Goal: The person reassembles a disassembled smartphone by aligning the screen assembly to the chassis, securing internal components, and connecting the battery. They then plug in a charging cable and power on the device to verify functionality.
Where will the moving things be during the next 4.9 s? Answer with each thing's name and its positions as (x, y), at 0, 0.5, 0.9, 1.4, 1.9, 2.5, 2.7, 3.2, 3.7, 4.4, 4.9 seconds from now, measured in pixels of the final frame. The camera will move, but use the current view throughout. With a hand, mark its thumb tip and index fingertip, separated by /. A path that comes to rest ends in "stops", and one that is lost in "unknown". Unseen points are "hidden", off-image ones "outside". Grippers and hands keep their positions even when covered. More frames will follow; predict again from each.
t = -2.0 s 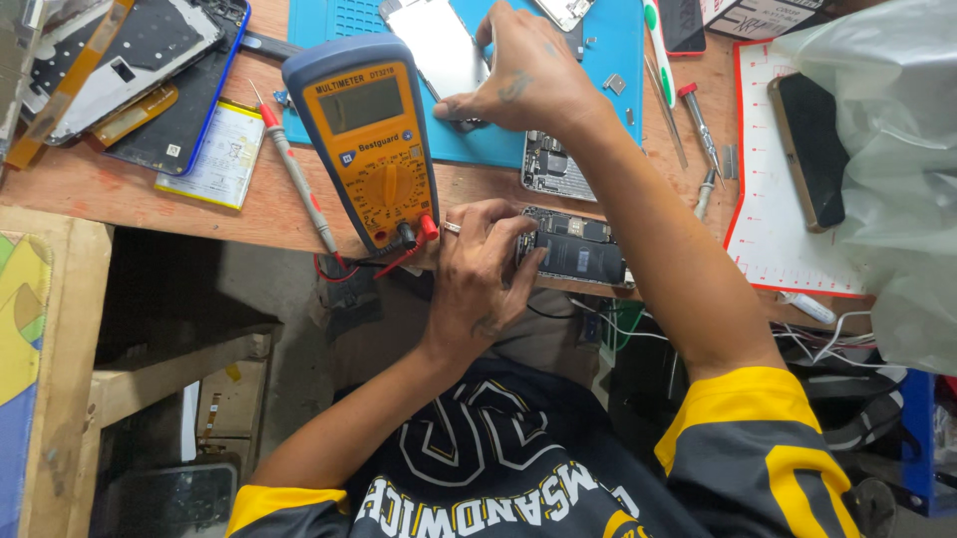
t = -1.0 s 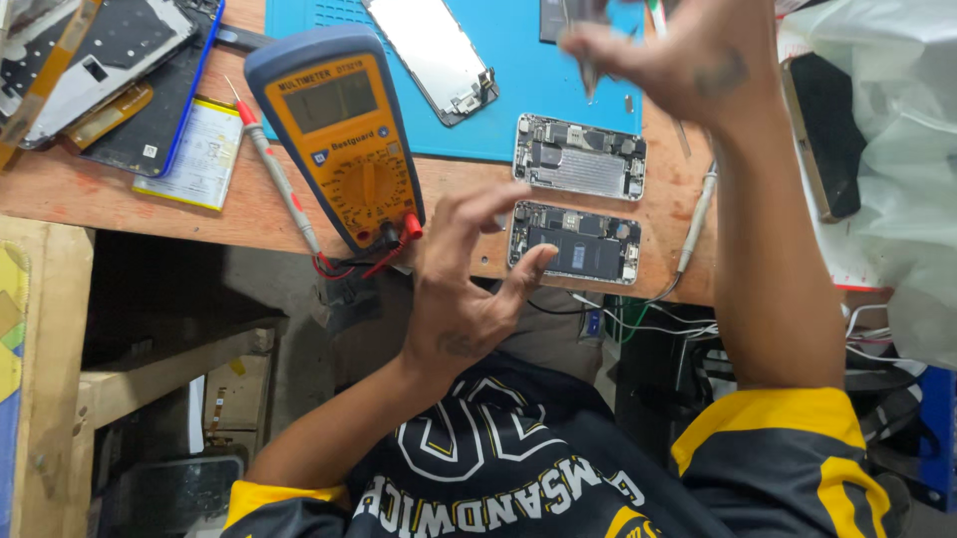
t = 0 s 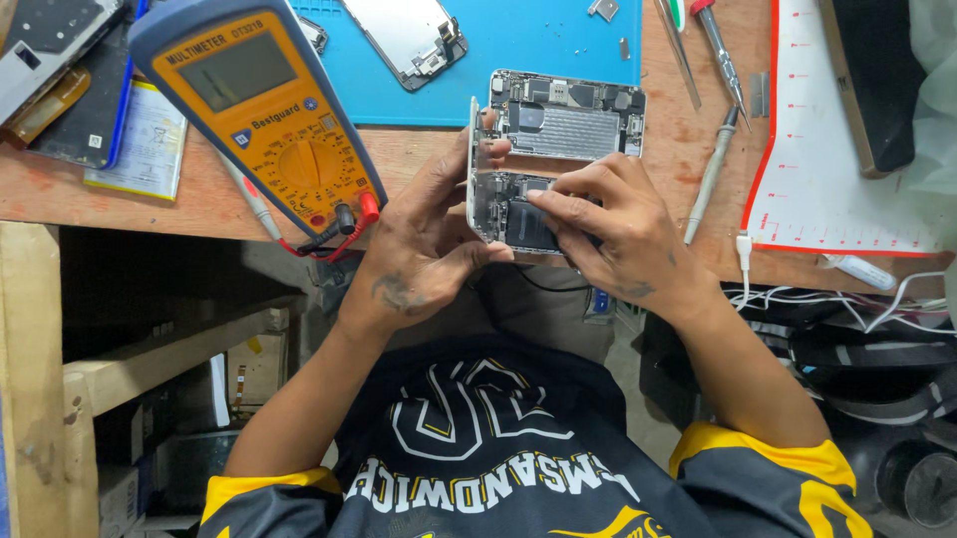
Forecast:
white-framed phone screen assembly: (480, 172) (488, 191) (481, 196) (479, 199) (481, 202) (483, 208) (479, 204) (482, 206) (482, 209) (482, 215) (480, 218)
phone chassis with black battery: (538, 220) (537, 217) (546, 213) (549, 211) (557, 212) (562, 213) (560, 213) (566, 215) (567, 219) stops
left hand: (504, 251)/(480, 117) (502, 259)/(491, 134) (512, 263)/(485, 132) (509, 262)/(481, 138) (514, 265)/(487, 141) (512, 266)/(486, 142) (515, 263)/(486, 139) (515, 267)/(486, 142) (517, 268)/(490, 148) (518, 270)/(497, 156) (516, 268)/(481, 150)
right hand: (556, 228)/(534, 194) (530, 247)/(520, 201) (517, 255)/(519, 202) (514, 252)/(523, 200) (514, 250)/(520, 205) (507, 258)/(520, 204) (508, 256)/(522, 205) (507, 259)/(524, 201) stops

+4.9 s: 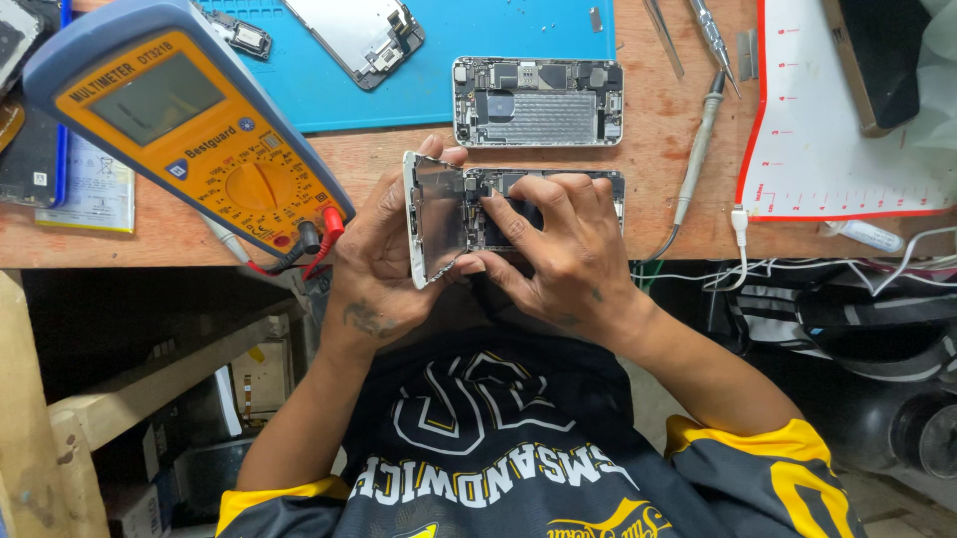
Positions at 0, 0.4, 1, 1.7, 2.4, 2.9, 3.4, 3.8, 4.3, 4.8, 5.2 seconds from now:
white-framed phone screen assembly: (435, 220) (432, 211) (432, 210) (444, 63) outside outside outside hidden hidden hidden hidden
black phone screen assembly: (356, 33) (356, 33) (356, 33) (356, 33) (356, 33) outside outside (413, 133) (426, 157) stops
phone chassis with black battery: (534, 212) (531, 210) (534, 209) (534, 213) (503, 211) stops
left hand: (480, 268)/(432, 146) (480, 268)/(436, 148) (482, 270)/(442, 158) (501, 159)/(453, 57) unknown
right hand: (474, 261)/(487, 193) (464, 264)/(490, 194) (463, 267)/(490, 191) (488, 238)/(516, 191) (522, 120)/(552, 67) (345, 22)/outside (342, 3)/outside (481, 188)/(466, 121) (520, 209)/(510, 181) (514, 208)/(481, 177) (525, 202)/(476, 179)

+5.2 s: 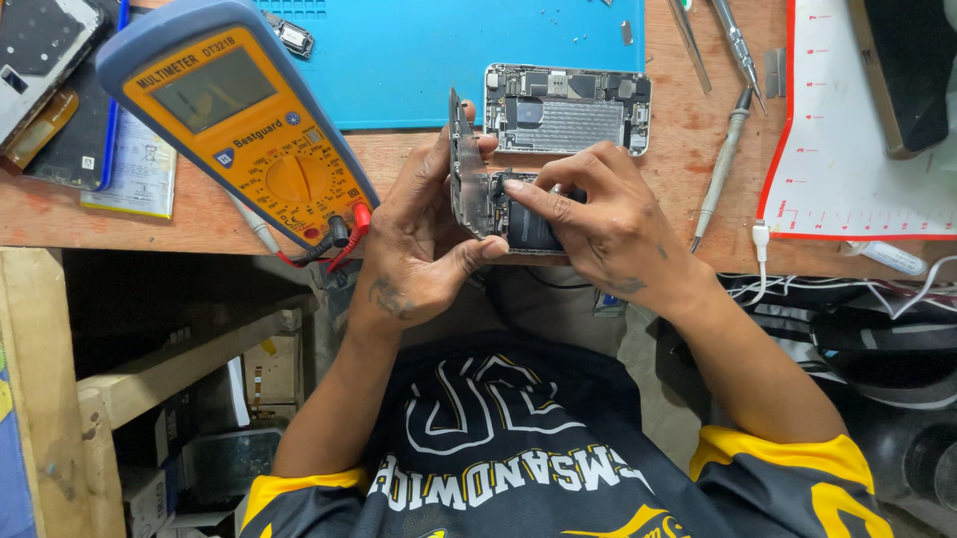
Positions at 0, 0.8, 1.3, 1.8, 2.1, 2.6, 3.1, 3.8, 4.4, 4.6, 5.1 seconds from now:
black phone screen assembly: (468, 169) (462, 168) (469, 174) (474, 185) (476, 188) (478, 197) stops
phone chassis with black battery: (538, 217) (538, 217) (539, 215) (547, 211) (551, 211) stops
right hand: (556, 213)/(512, 189) (558, 213)/(518, 194) (547, 240)/(513, 198) (521, 244)/(514, 196) (515, 247)/(514, 196) (511, 252)/(514, 198) (511, 254)/(512, 201) (508, 250)/(512, 205) (510, 245)/(512, 203) (520, 242)/(519, 208) (552, 225)/(526, 190)

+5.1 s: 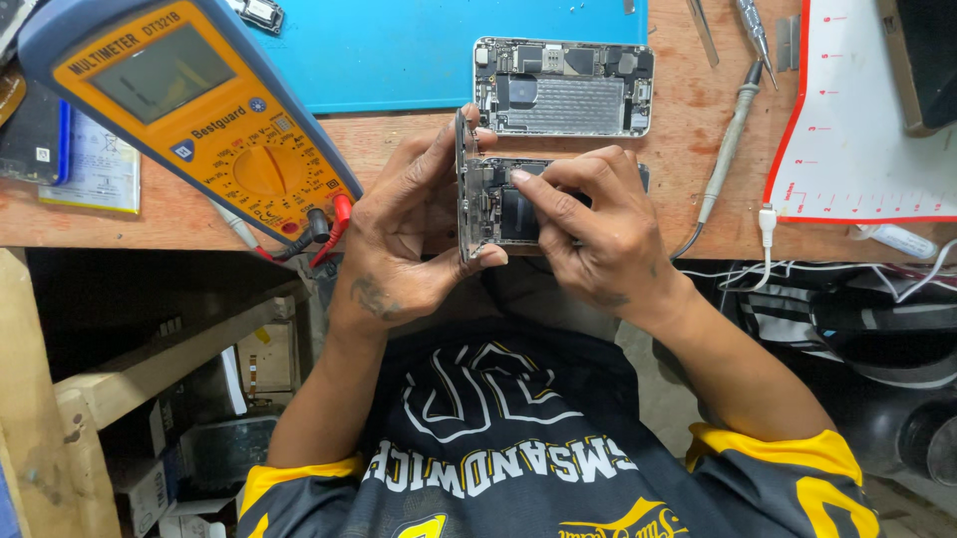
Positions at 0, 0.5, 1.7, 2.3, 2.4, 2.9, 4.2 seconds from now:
black phone screen assembly: (468, 188) (468, 183) (463, 180) (465, 176) (463, 178) (478, 173) (482, 172)
left hand: (506, 258)/(457, 127) (505, 254)/(459, 120) (507, 258)/(461, 126) (507, 255)/(457, 119) (506, 255)/(457, 115) (512, 251)/(471, 108) (514, 252)/(476, 114)
right hand: (548, 213)/(519, 176) (545, 220)/(511, 183) (519, 227)/(508, 184) (514, 220)/(508, 177) (509, 226)/(507, 181) (524, 218)/(514, 184) (504, 213)/(511, 175)

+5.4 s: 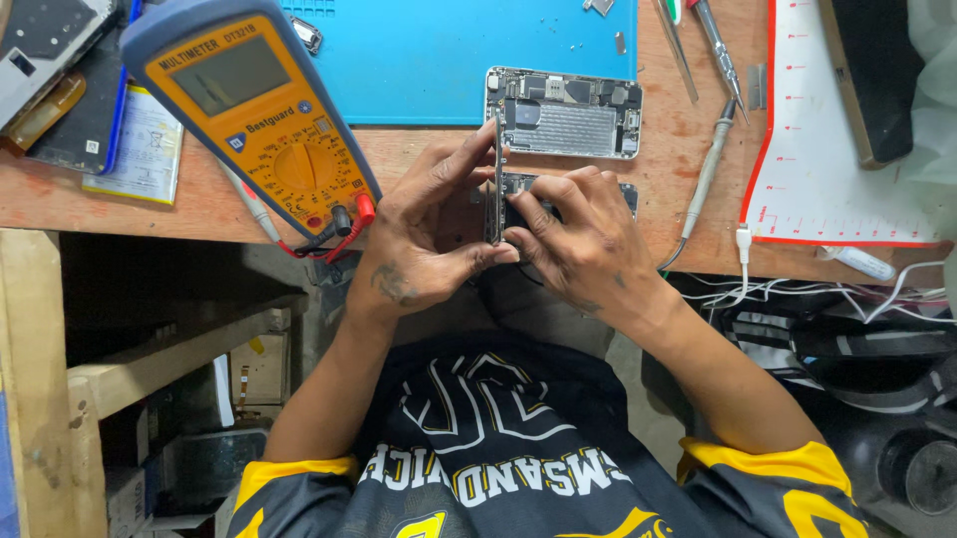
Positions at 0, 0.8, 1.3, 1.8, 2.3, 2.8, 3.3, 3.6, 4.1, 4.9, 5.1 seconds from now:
black phone screen assembly: (495, 179) (509, 191) (513, 198) (522, 199) (520, 205) (521, 204) (515, 202) (515, 207) (516, 206) (517, 202) (526, 197)
phone chassis with black battery: (550, 211) (559, 212) (564, 212) (566, 215) (565, 214) (561, 214) (564, 208) (563, 207) (562, 204) (574, 213) (574, 213)
left hand: (520, 261)/(495, 125) (521, 266)/(498, 126) (523, 271)/(505, 139) (529, 273)/(515, 144) (525, 271)/(516, 147) (524, 271)/(514, 148) (525, 267)/(510, 141) (520, 268)/(508, 147) (526, 271)/(509, 146) (525, 271)/(510, 137) (538, 276)/(525, 136)
right hand: (510, 239)/(516, 197) (537, 234)/(533, 195) (528, 251)/(525, 208) (518, 249)/(531, 217) (522, 253)/(534, 220) (540, 236)/(535, 208) (531, 243)/(525, 196) (528, 239)/(525, 192) (533, 240)/(531, 186) (629, 193)/(631, 169) (665, 221)/(673, 209)

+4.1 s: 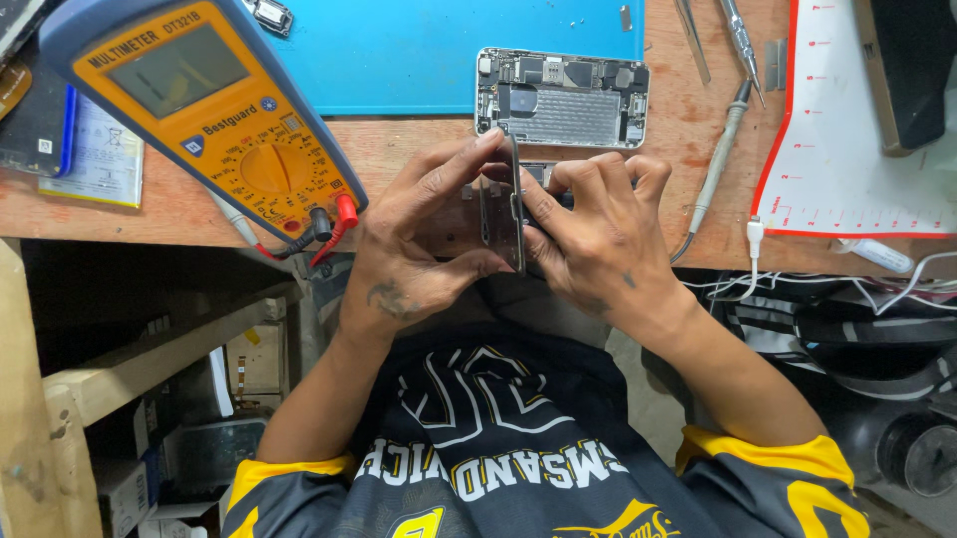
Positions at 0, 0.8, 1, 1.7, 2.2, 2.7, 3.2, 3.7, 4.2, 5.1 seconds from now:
black phone screen assembly: (504, 205) (505, 200) (514, 195) (589, 207) (578, 208) (562, 207) (543, 217) (547, 223) (548, 224) (565, 220)
phone chassis with black battery: (555, 200) (566, 211) (566, 211) (587, 216) (576, 214) (560, 213) (543, 222) (546, 218) (547, 219) (566, 215)
left hand: (516, 273)/(494, 140) (516, 273)/(495, 130) (529, 278)/(511, 129) (538, 259)/(563, 157) (535, 260)/(556, 161) (539, 266)/(554, 154) (485, 270)/(499, 157) (495, 273)/(514, 174) (492, 276)/(517, 169) (502, 267)/(523, 174)
right hand: (526, 235)/(522, 178) (628, 185)/(629, 160) (666, 215)/(675, 203) (615, 337)/(626, 322) (578, 292)/(583, 262) (602, 263)/(642, 163) (586, 263)/(604, 159) (584, 268)/(609, 171) (584, 265)/(615, 168) (741, 240)/(764, 242)

